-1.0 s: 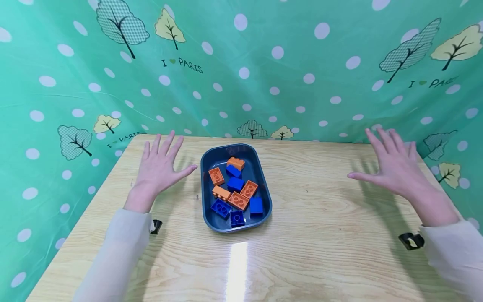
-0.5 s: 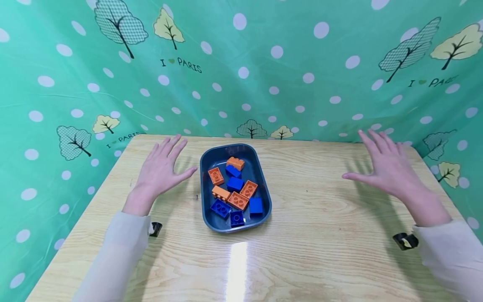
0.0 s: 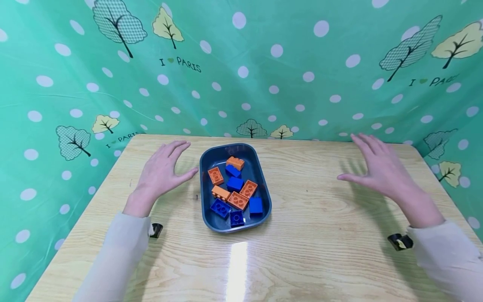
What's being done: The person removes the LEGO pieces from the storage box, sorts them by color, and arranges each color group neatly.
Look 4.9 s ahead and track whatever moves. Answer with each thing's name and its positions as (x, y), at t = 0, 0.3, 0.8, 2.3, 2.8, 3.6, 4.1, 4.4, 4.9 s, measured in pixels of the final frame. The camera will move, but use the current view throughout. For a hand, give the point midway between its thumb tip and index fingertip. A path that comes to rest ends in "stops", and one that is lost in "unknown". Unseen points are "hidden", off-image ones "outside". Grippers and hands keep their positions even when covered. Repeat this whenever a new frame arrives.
blue LEGO brick: (237, 219) (237, 219) (237, 219) (237, 219) (237, 219) (237, 219) (233, 217) (228, 214) (232, 194)
left hand: (188, 157) (191, 159) (198, 165) unknown
right hand: (346, 156) (341, 159) (325, 163) (242, 177) (223, 196) (225, 222) (226, 219) (226, 212) (232, 192)

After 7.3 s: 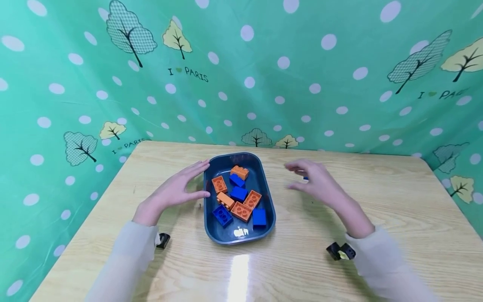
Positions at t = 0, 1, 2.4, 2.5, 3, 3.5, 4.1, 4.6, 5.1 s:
blue LEGO brick: (223, 216) (223, 216) (219, 209) (220, 209) (223, 204) (224, 206) (221, 219) (223, 213) (250, 180)
right hand: (284, 176) (211, 217) (215, 208) (216, 207) (217, 206) (218, 208) (215, 222) (218, 211) (247, 179)

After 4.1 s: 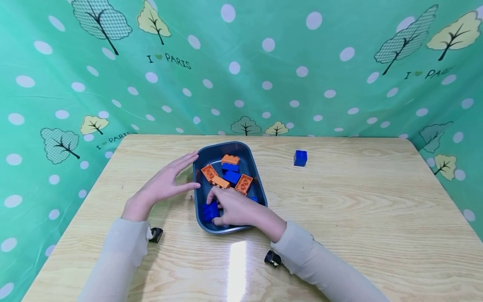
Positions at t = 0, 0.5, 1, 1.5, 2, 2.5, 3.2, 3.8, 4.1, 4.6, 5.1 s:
blue LEGO brick: (211, 211) (211, 205) (237, 171) (283, 139) (315, 137) (318, 152) (312, 159) stops
right hand: (205, 214) (208, 204) (235, 170) (286, 138) (319, 136) (322, 151) (315, 159) (316, 153) (311, 151) (286, 157) (254, 176)

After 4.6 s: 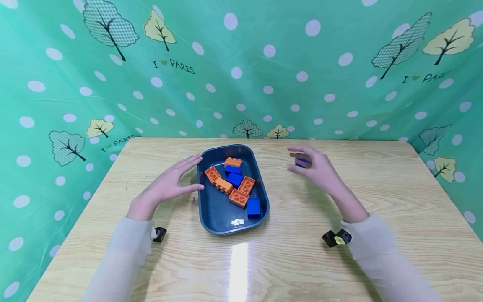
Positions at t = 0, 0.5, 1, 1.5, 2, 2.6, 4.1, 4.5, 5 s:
blue LEGO brick: (254, 207) (254, 207) (254, 207) (235, 218) (215, 220) (215, 219) (327, 149) (327, 158) (325, 160)
right hand: (287, 159) (255, 177) (246, 196) (233, 212) (216, 221) (213, 218) (330, 149) (330, 158) (327, 160)

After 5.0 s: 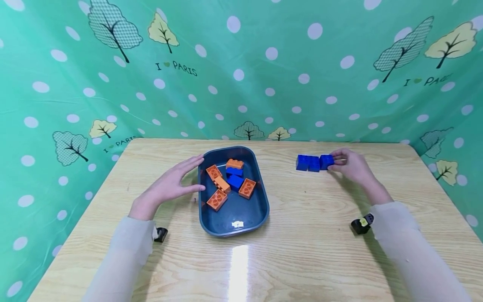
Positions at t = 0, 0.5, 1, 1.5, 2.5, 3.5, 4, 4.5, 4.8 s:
blue LEGO brick: (235, 182) (235, 182) (235, 182) (235, 182) (230, 184) (227, 196) (250, 169) (303, 142) (328, 142)
right hand: (328, 162) (328, 150) (297, 142) (251, 154) (227, 182) (224, 196) (248, 170) (303, 141) (329, 140)

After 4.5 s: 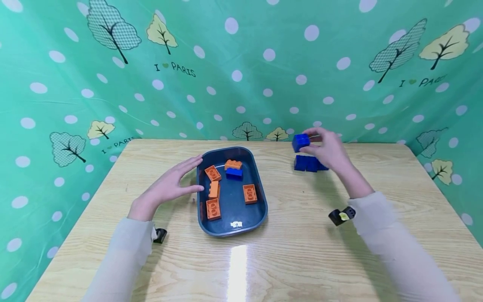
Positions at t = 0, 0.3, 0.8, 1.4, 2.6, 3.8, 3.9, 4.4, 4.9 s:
blue LEGO brick: (301, 143) (325, 142) (338, 154) (337, 163) stops
blue LEGO brick: (234, 174) (234, 174) (234, 174) (234, 174) (234, 174) (225, 181) (225, 182) (216, 188) (218, 190)
right hand: (301, 141) (326, 140) (340, 154) (339, 162) (278, 142) (224, 174) (224, 177) (214, 186) (214, 190)

